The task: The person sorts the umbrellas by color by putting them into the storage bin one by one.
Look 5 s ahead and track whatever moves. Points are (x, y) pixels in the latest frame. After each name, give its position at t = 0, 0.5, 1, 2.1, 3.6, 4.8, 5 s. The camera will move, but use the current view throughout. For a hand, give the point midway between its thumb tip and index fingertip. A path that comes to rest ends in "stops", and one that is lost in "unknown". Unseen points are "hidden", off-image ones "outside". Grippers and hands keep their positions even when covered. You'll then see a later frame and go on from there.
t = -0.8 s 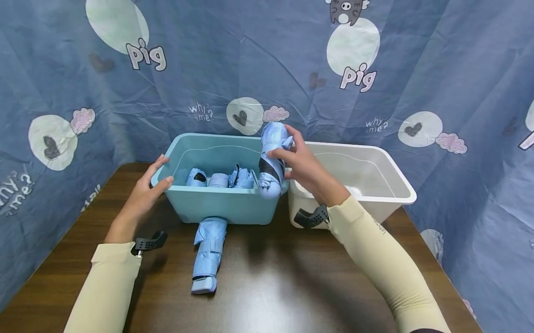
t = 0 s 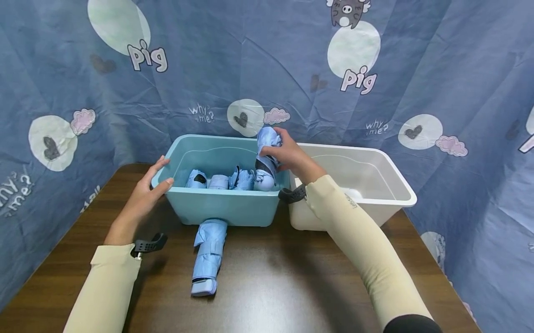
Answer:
folded light blue umbrella: (267, 159) (264, 164) (260, 173) (262, 182) stops
right hand: (259, 141) (256, 147) (254, 154) (255, 153) (226, 229) (202, 234) (205, 236)

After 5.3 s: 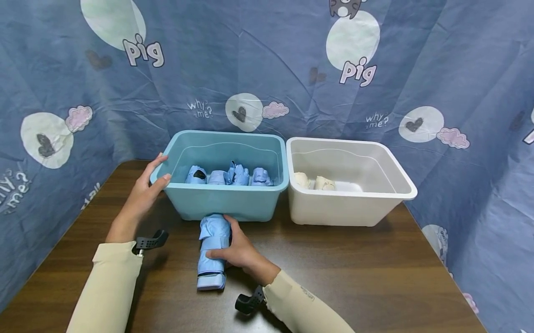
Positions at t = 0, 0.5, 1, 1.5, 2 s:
folded light blue umbrella: (213, 251) (219, 253) (229, 257) (232, 244) (243, 199)
right hand: (209, 232) (214, 233) (226, 235) (229, 220) (240, 177)

